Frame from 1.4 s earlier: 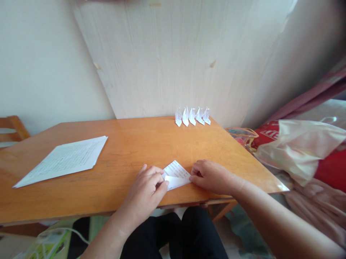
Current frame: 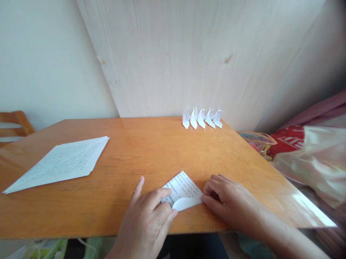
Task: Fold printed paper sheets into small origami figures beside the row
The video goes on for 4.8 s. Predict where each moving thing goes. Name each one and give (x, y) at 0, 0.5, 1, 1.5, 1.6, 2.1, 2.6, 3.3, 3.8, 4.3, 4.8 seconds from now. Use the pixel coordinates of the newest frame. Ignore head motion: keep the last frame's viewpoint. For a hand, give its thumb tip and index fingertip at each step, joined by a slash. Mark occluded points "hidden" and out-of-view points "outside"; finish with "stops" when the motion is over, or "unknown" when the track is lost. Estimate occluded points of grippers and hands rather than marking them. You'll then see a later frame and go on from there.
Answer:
left hand: (169, 209)/(173, 214) (169, 206)/(172, 210) (167, 206)/(169, 205) (169, 205)/(174, 203) (168, 204)/(175, 201) (172, 205)/(183, 203) (181, 212)/(201, 210) (178, 207)/(196, 206) (178, 206)/(195, 205) (179, 204)/(192, 200) (179, 207)/(186, 198)
right hand: (207, 196)/(210, 201) (208, 197)/(211, 204) (208, 197)/(211, 203) (207, 196)/(211, 202) (207, 195)/(211, 201) (207, 195)/(210, 197) (209, 196)/(208, 195) (218, 196)/(206, 191) (212, 215)/(208, 207) (202, 223)/(195, 212) (193, 231)/(195, 214)

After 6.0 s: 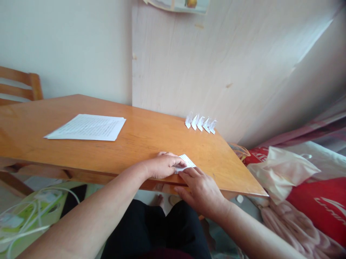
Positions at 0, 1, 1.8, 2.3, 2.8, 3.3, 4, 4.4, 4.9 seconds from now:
left hand: (179, 170)/(187, 168) (178, 169)/(187, 169) (180, 170)/(184, 162) (180, 170)/(186, 160) (173, 172)/(186, 166) (174, 171)/(186, 166) (175, 171)/(186, 163) (174, 165)/(178, 161) (182, 172)/(182, 168)
right hand: (177, 188)/(179, 180) (189, 172)/(184, 173) (179, 173)/(180, 171) (184, 173)/(185, 172) (195, 172)/(196, 170) (203, 172)/(207, 172) (194, 179)/(191, 176) (194, 177)/(192, 177) (189, 191)/(184, 185)

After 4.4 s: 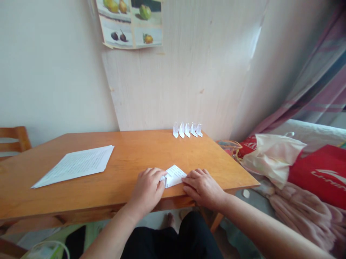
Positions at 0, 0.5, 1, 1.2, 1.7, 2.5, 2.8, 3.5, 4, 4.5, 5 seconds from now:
partly folded printed paper: (174, 176) (176, 177) (182, 183) (182, 181) (181, 180) (179, 180) stops
left hand: (163, 181)/(168, 176) (173, 186)/(173, 181) (172, 186)/(178, 185) (174, 184)/(180, 179) (172, 182)/(177, 181) (164, 184)/(174, 185) (165, 185)/(169, 187) (165, 181)/(166, 189) (167, 186)/(161, 191) stops
right hand: (185, 188)/(184, 187) (181, 203)/(175, 198) (193, 202)/(187, 181) (193, 202)/(185, 187) (192, 198)/(186, 179) (186, 185)/(189, 192) (186, 180)/(190, 187) (186, 179)/(188, 185) stops

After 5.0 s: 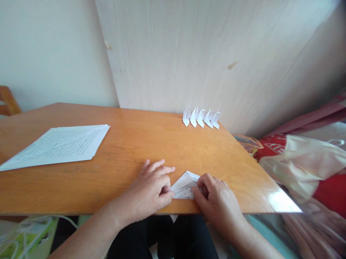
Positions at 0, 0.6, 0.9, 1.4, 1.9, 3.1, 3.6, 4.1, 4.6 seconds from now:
partly folded printed paper: (186, 186) (187, 187) (187, 187) (186, 186) (186, 187) (185, 187) (187, 187) (183, 185) (177, 189)
left hand: (170, 192)/(164, 198) (172, 193)/(165, 198) (171, 192)/(163, 199) (172, 192)/(162, 198) (172, 193)/(168, 193) (164, 194)/(164, 200) (165, 189)/(168, 199) stops
right hand: (196, 189)/(201, 192) (198, 189)/(196, 183) (197, 187)/(199, 197) (197, 189)/(202, 198) (197, 190)/(193, 177) (196, 190)/(190, 187) (193, 197)/(198, 184) (178, 203)/(181, 205) (174, 191)/(179, 198)

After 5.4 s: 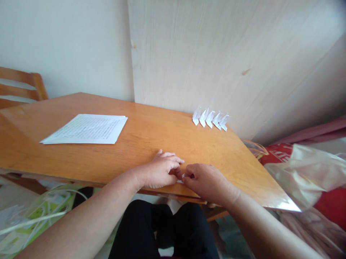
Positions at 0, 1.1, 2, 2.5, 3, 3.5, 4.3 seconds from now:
partly folded printed paper: (187, 176) (186, 176) (191, 176) (194, 175) (196, 175) (198, 174) (201, 175)
left hand: (179, 177)/(179, 181) (180, 177)/(179, 179) (176, 180)/(179, 182) (177, 179)/(179, 182) (186, 178)/(181, 179) (185, 178)/(202, 173) (185, 181)/(201, 179)
right hand: (185, 176)/(189, 185) (184, 176)/(190, 184) (198, 175)/(200, 180) (203, 180)/(203, 174) (202, 179)/(205, 176) (204, 181)/(207, 183) (207, 187)/(202, 186)

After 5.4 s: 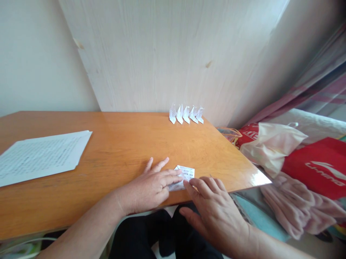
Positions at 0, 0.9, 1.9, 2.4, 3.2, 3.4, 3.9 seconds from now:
partly folded printed paper: (183, 178) (183, 177) (176, 178) (170, 181) stops
left hand: (166, 188)/(185, 180) (173, 189)/(186, 179) (162, 194)/(184, 181) (162, 193)/(183, 177) unknown
right hand: (184, 212)/(184, 188) (174, 221)/(171, 196) (176, 194)/(176, 203) (177, 189)/(177, 191) (170, 192)/(176, 191) (172, 192)/(174, 193) (175, 191)/(178, 189)

